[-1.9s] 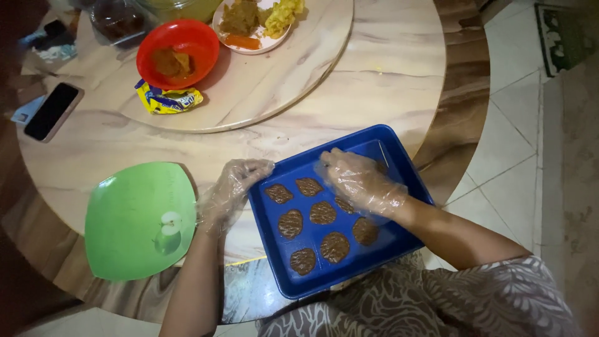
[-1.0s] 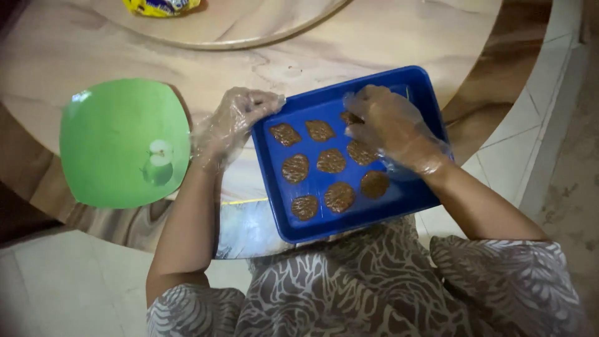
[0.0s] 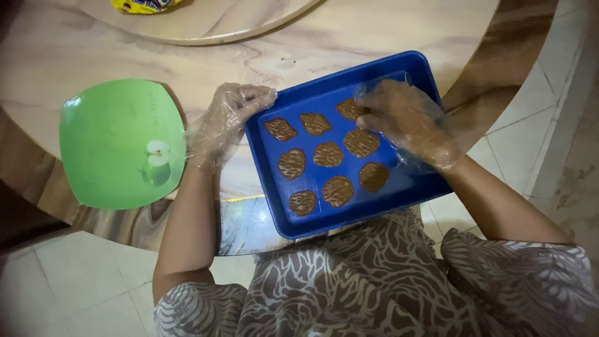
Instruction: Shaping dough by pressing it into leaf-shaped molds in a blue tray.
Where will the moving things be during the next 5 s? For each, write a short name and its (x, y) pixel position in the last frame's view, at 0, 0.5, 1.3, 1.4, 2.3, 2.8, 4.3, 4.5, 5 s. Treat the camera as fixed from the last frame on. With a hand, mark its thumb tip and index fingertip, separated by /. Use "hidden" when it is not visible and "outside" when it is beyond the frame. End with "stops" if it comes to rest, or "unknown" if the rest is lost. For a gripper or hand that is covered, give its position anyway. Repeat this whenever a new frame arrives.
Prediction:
right hand: (353, 122)/(355, 105) (353, 115)/(363, 126) (363, 110)/(370, 114) (363, 119)/(365, 105) (339, 118)/(345, 109) (339, 114)/(344, 114) (392, 127)/(393, 98) (389, 128)/(388, 102) (380, 119)/(389, 99)

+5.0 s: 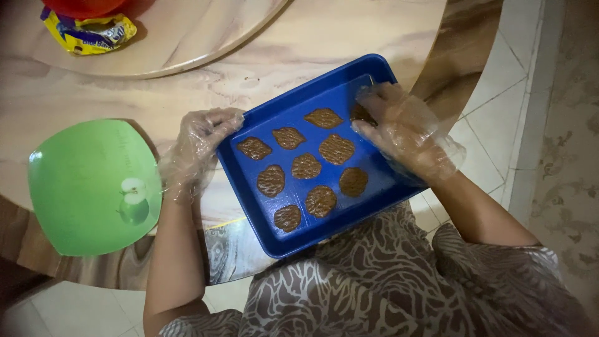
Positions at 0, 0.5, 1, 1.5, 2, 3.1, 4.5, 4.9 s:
blue plastic tray: (322, 157) (321, 160) (323, 163) (324, 164) stops
right hand: (350, 124)/(357, 103) (349, 127)/(359, 111) (353, 123)/(357, 116) (353, 117)/(355, 123) (370, 109)/(367, 127) (355, 138)/(347, 145) (354, 137)/(355, 128) (352, 137)/(351, 124)

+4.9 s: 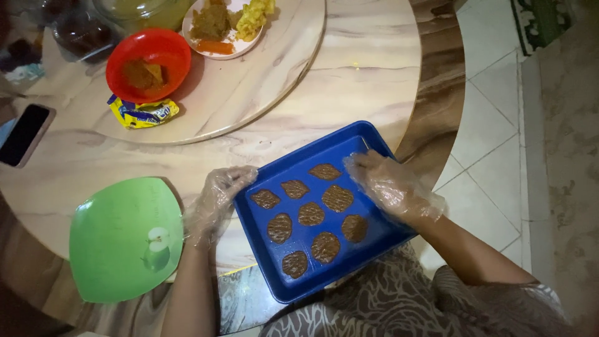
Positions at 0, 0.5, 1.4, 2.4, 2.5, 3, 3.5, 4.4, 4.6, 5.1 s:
right hand: (352, 186)/(351, 175) (348, 182)/(349, 165) (353, 184)/(356, 168) (361, 182)/(364, 177) (361, 182)/(364, 176) (357, 184)/(359, 167) (373, 185)/(371, 170) (366, 186)/(370, 170) (366, 187)/(371, 174) (361, 180)/(359, 164)

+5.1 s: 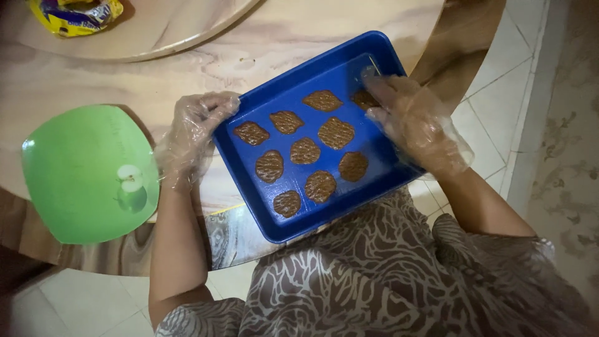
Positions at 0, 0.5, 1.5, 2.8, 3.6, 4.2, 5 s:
blue plastic tray: (320, 138) (319, 139) (319, 155) (322, 158) (314, 173) (315, 173) (322, 186)
left hand: (243, 99)/(241, 105) (244, 99)/(244, 105) (240, 108)/(243, 107) (246, 117)/(249, 118) (245, 144)/(245, 138) (230, 147)/(242, 137) (247, 145)/(254, 153)
right hand: (363, 113)/(362, 92) (351, 109)/(344, 101) (349, 110)/(355, 113) (351, 109)/(346, 105) (348, 142)/(346, 131) (341, 129)/(341, 134) (348, 137)/(358, 139)

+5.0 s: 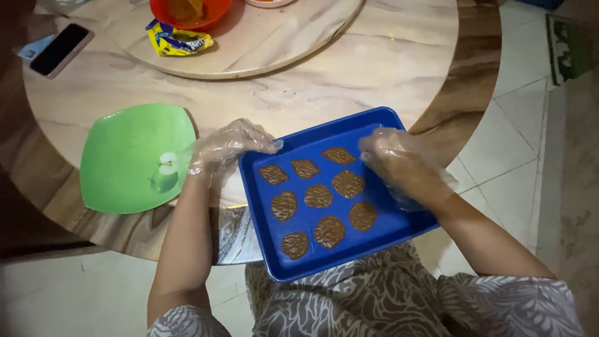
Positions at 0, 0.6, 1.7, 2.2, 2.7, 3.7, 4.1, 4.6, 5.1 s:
left hand: (279, 142)/(282, 152) (281, 144)/(282, 148) (272, 153)/(276, 144) (277, 149)/(280, 144) stops
right hand: (363, 158)/(372, 162) (375, 171)/(372, 160) (389, 148)/(392, 168) (377, 170)/(371, 156) (345, 190)/(333, 171) (334, 190)/(330, 179) (332, 189)/(339, 191) (341, 178)/(345, 187) (344, 177)/(343, 187)

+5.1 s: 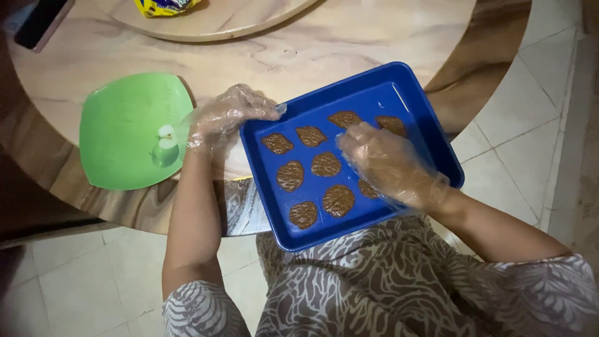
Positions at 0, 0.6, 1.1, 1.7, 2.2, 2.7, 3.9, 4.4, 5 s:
right hand: (352, 143)/(351, 154) (352, 144)/(343, 151) (363, 152)/(366, 156) (357, 169)/(361, 151) (363, 170)/(366, 153) (387, 123)/(357, 128) (399, 154)/(389, 148) (383, 168)/(384, 162) (388, 166)/(389, 157)

